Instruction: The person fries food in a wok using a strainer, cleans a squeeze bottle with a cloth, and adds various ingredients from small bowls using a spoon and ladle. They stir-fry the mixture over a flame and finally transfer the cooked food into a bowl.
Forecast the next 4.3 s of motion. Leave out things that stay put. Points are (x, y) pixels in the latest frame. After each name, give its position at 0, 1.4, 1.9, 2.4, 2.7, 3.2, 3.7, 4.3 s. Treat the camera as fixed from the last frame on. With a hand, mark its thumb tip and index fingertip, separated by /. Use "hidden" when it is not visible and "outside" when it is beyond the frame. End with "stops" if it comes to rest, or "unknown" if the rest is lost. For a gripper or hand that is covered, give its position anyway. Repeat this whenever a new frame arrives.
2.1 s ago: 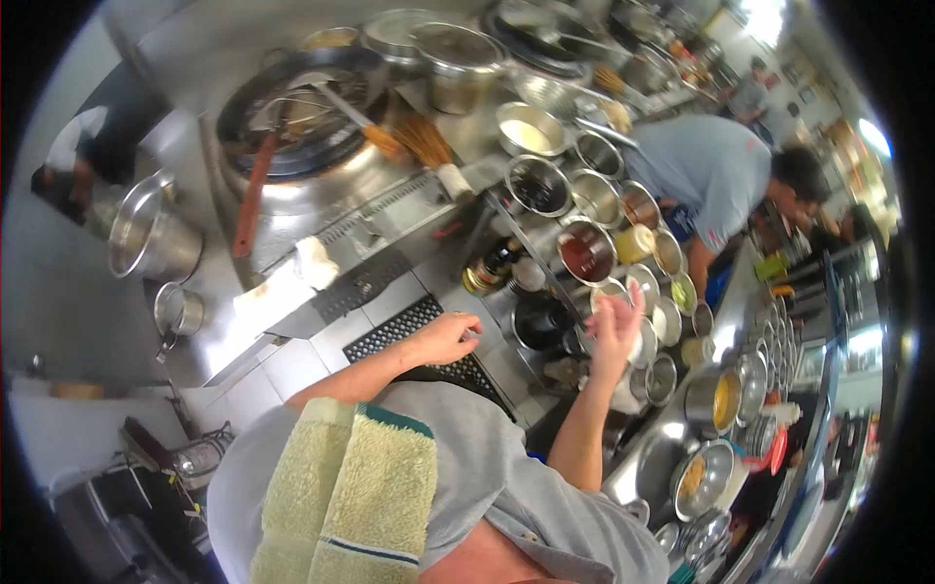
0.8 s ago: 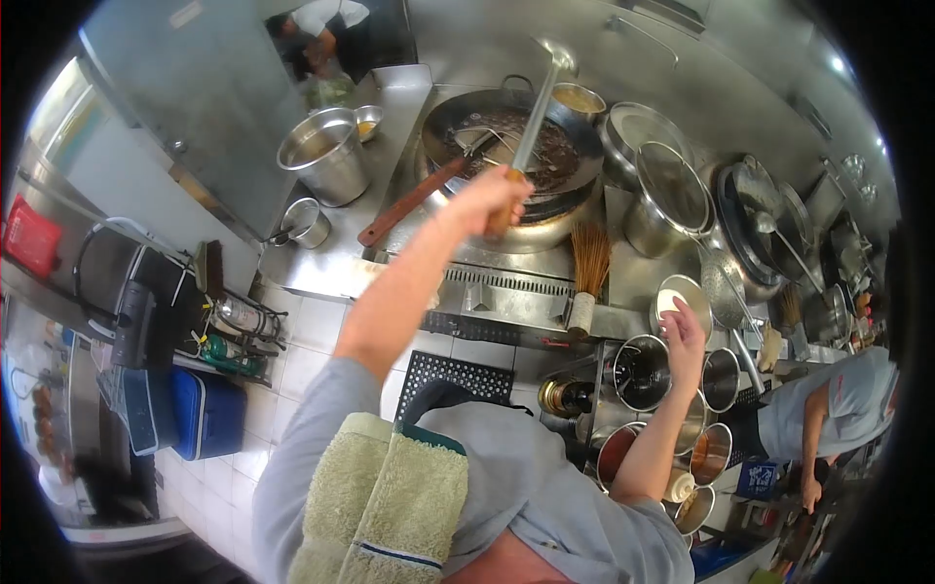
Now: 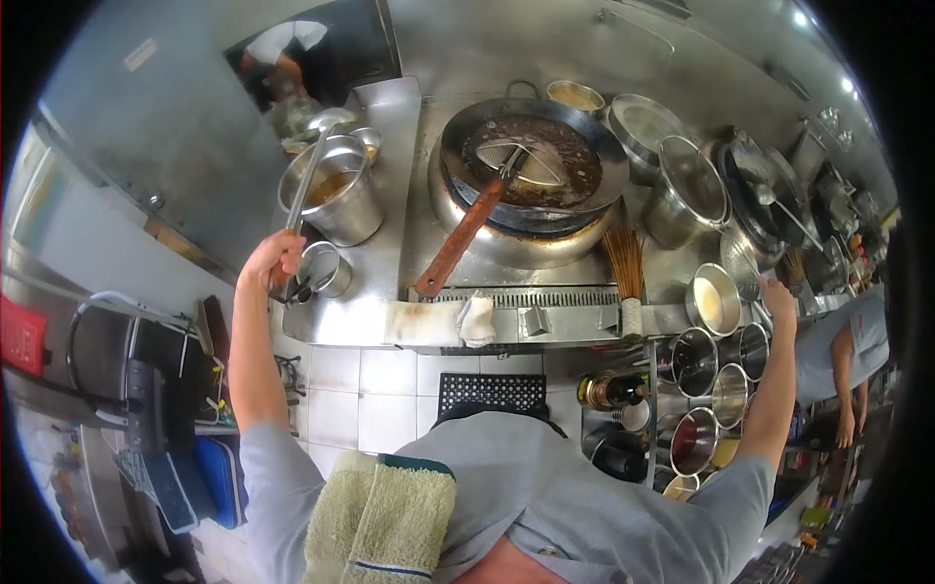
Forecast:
mesh skimmer with wooden handle: (507, 175) (519, 178) (529, 180) (536, 180) (568, 164) (697, 170) (704, 159) (695, 173)
all-metal mesh strainer: (700, 190) (593, 144) (601, 151) (632, 141) (681, 140) (713, 184) (697, 190) (701, 193)
golden fried food pieces: hidden (574, 175) (573, 180) (581, 179) (624, 167) (734, 203) hidden hidden
left hand: (300, 236)/(293, 239) (479, 212)/(484, 219) (493, 206)/(500, 217) (499, 212)/(506, 218) (546, 222)/(551, 225) (684, 257)/(680, 247) (675, 248)/(675, 234) (684, 257)/(678, 237)
right hand: (760, 282)/(770, 287) (631, 268)/(631, 250) (627, 284)/(631, 256) (666, 287)/(666, 258) (719, 291)/(719, 266) (743, 310)/(747, 289) (745, 286)/(741, 284) (750, 295)/(738, 282)

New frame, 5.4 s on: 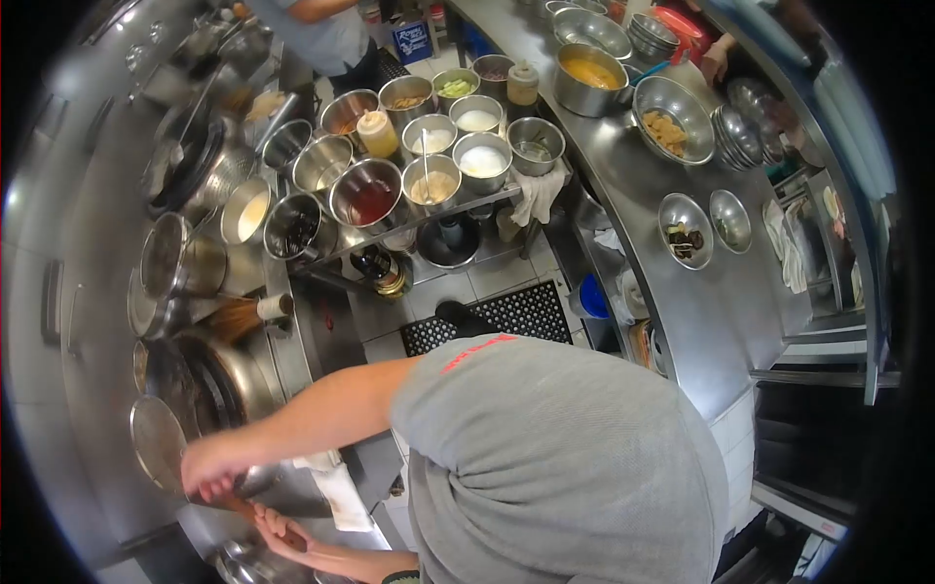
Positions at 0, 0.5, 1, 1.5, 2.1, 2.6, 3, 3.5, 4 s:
steel ladle with wooden handle: hidden hidden outside outside (181, 340) (184, 365) (158, 346) (165, 247) (157, 252)
mesh skimmer with wooden handle: (178, 470) (200, 445) (193, 461) (194, 479) (289, 549) (290, 519) (301, 507) stops
left hand: (257, 519)/(249, 500) (272, 508)/(267, 493) (266, 494)/(268, 483) (283, 494)/(277, 485) (383, 504)/(378, 511) (374, 503)/(373, 500) (383, 514)/(382, 524) (305, 452)/(287, 487) (303, 452)/(304, 468)
right hand: (190, 491)/(197, 495) (259, 557)/(255, 554) outside outside (181, 365)/(179, 360) (175, 378)/(177, 370) (132, 345)/(138, 342) (144, 254)/(150, 245) (157, 267)/(157, 262)

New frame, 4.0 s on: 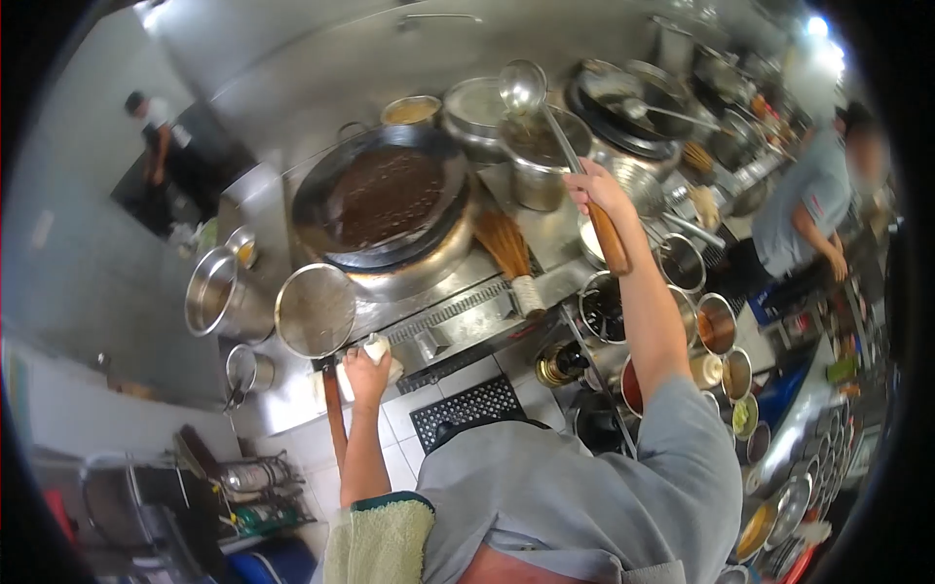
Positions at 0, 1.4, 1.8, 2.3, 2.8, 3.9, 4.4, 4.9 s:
steel ladle with wooden handle: (565, 150) (593, 157) (500, 159) (431, 199) (511, 124) (440, 200) (459, 145) (570, 151)
bunched white cloth: (375, 352) (368, 406) (357, 398) (343, 419) (377, 405) (373, 394) (352, 371) (367, 362)
left hand: (385, 354)/(367, 353) (347, 399)/(374, 386) (335, 394)/(363, 373) (319, 420)/(338, 382) (358, 404)/(375, 374) (356, 387)/(376, 370) (333, 360)/(370, 344) (347, 346)/(387, 335)
right hand: (564, 176)/(566, 171) (587, 173)/(589, 174) (498, 175)/(504, 172) (438, 192)/(446, 199) (525, 104)/(496, 116) (437, 212)/(438, 215) (475, 127)/(444, 153) (566, 163)/(574, 166)

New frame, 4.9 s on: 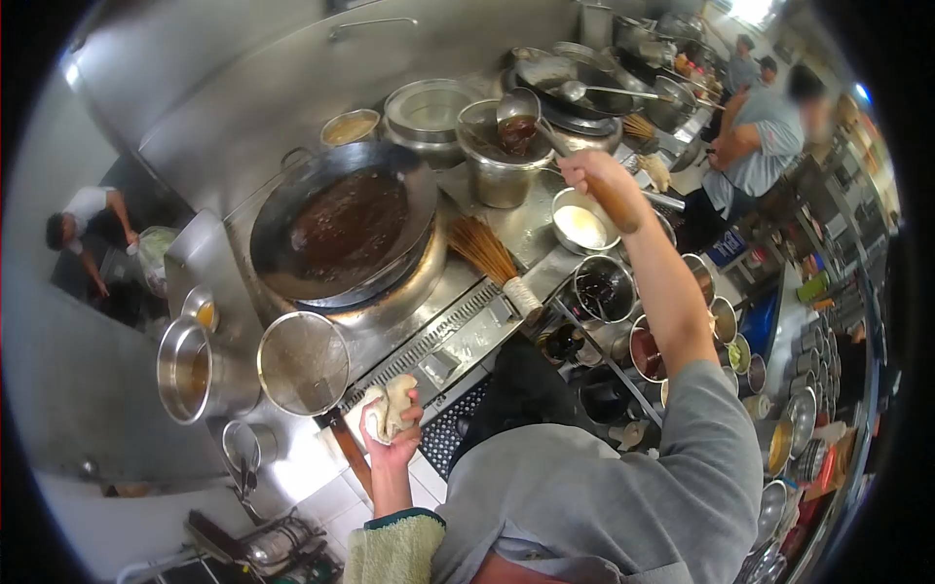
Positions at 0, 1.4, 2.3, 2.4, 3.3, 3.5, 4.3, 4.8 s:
steel ladle with wooden handle: (562, 150) (466, 154) (552, 185) (549, 186) (367, 140) (383, 141) (504, 76) (536, 90)
large black wok: (345, 223) (345, 223) (345, 223) (345, 223) (348, 225) (346, 233) (391, 175) (409, 167)
bunched white cloth: (389, 409) (391, 415) (377, 282) (374, 286) (345, 311) (332, 323) (335, 237) (372, 199)
left hand: (371, 400)/(408, 377) (375, 405)/(397, 387) (359, 265)/(376, 264) (355, 270)/(372, 268) (335, 292)/(341, 293) (323, 306)/(329, 307) (333, 215)/(341, 217) (370, 174)/(384, 182)
right hand: (560, 162)/(569, 165) (480, 133)/(459, 157) (561, 229)/(565, 199) (553, 229)/(558, 199) (384, 157)/(374, 138) (395, 156)/(382, 143) (508, 87)/(497, 88) (535, 100)/(527, 100)

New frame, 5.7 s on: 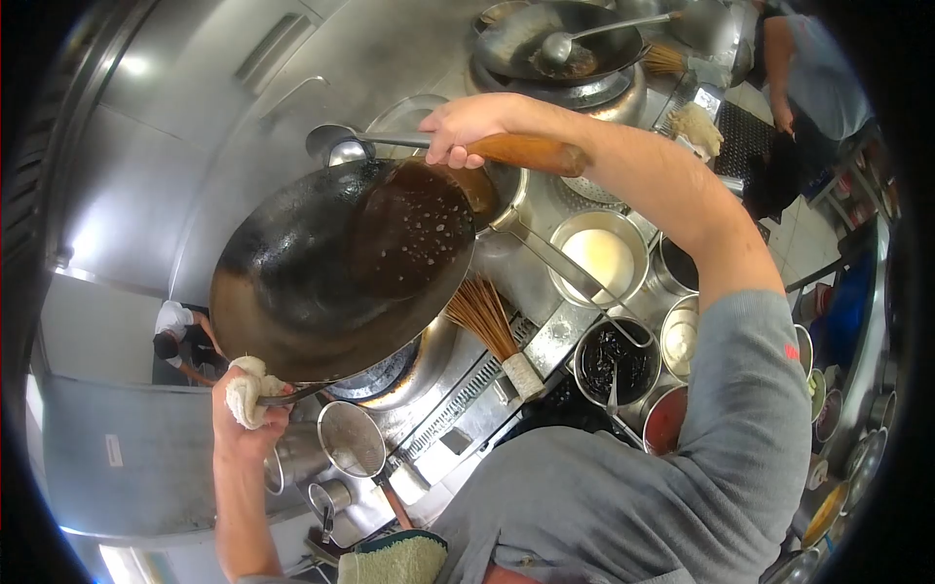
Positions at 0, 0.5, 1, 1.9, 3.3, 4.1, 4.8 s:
steel ladle with wooden handle: (435, 143) (433, 147) (441, 141) (361, 97) (361, 349) (320, 403) outside
large black wok: (343, 270) (333, 271) (326, 250) (307, 188) (346, 315) stops
bunched white cloth: (250, 391) (243, 396) (226, 359) (300, 342) (405, 467) hidden hidden
left hand: (242, 360)/(259, 367) (238, 372)/(245, 369) (223, 327)/(230, 330) (298, 331)/(291, 319) (402, 463)/(402, 455) (422, 482)/(379, 465) outside
right hand: (429, 160)/(424, 159) (433, 168)/(425, 164) (433, 158)/(427, 154) (357, 124)/(365, 86) (395, 391)/(392, 360) (354, 452)/(352, 422) outside

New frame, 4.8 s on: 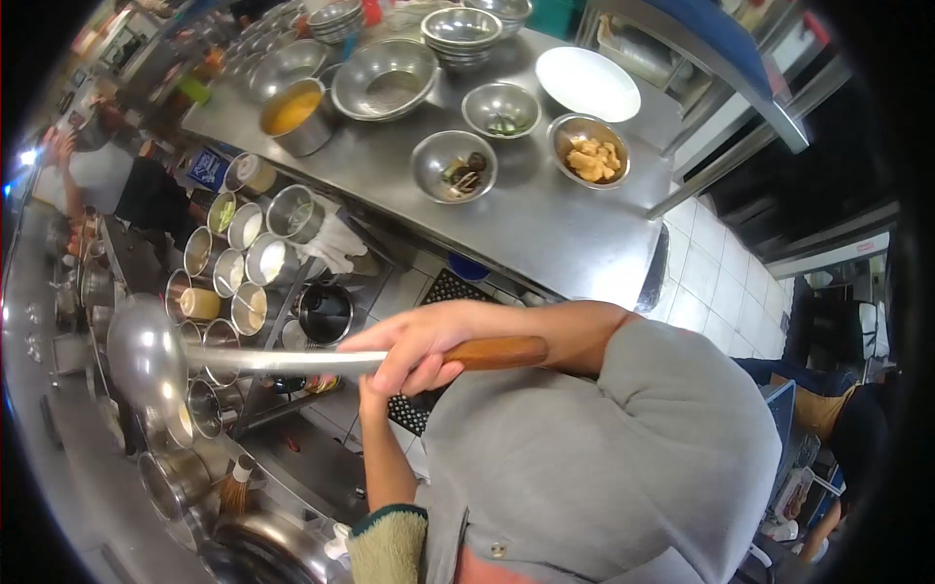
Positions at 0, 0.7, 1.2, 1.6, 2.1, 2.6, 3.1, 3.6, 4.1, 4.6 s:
steel ladle with wooden handle: (314, 361) (369, 249) (209, 555) (230, 548) (226, 548) (225, 547) (166, 400) (172, 292) (162, 279) (107, 394)
small steel bowl: (453, 166) (311, 289) outside outside outside outside outside outside outside outside
sliced mushrooms and aromatics: (465, 174) (338, 298) outside (268, 574) stops
left hand: (409, 337)/(400, 328) (329, 338)/(327, 333) outside outside outside outside outside outside outside outside
right hand: (384, 392)/(331, 383) (457, 286)/(406, 273) (227, 546)/(216, 540) (243, 535)/(223, 535) (241, 530)/(223, 533) (244, 535)/(226, 534) (186, 415)/(186, 389) (180, 301)/(182, 295) (164, 274)/(168, 270) (101, 363)/(111, 380)

